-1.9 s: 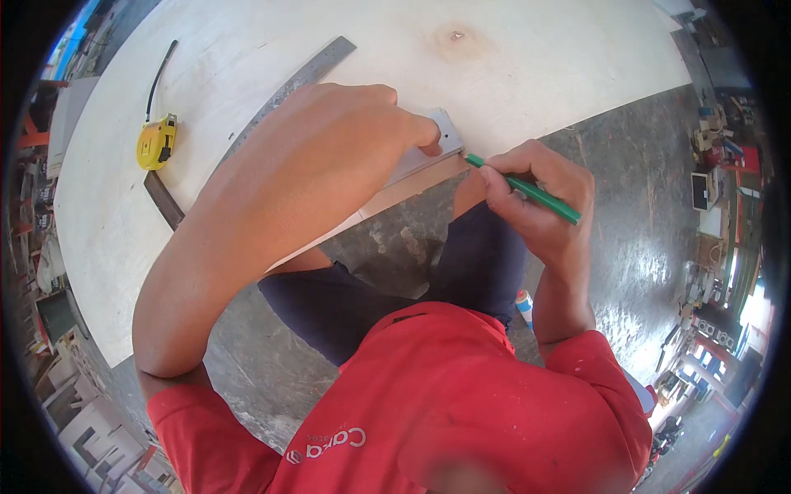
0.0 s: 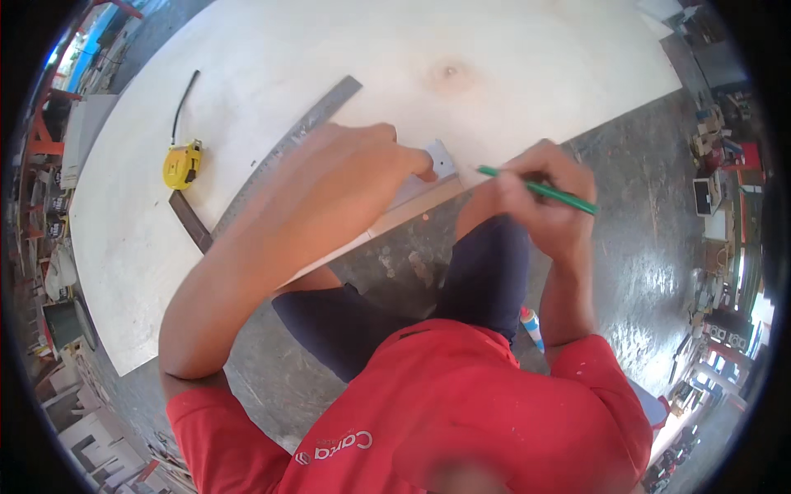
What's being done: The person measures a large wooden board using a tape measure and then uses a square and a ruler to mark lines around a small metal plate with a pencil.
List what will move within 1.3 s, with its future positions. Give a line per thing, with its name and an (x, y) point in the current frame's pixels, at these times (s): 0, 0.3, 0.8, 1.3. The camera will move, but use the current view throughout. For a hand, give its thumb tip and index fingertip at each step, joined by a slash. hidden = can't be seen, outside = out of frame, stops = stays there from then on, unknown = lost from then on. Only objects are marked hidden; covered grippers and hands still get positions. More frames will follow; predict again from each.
green pencil: (539, 189) (523, 98) (509, 100) (567, 157)
small gray metal plate: (412, 184) (420, 175) (309, 145) (253, 182)
left hand: (377, 185)/(421, 167) (394, 204)/(418, 177) (312, 194)/(293, 128) (264, 199)/(225, 175)
right hand: (507, 167)/(509, 165) (498, 74)/(491, 73) (485, 85)/(484, 80) (581, 138)/(561, 95)

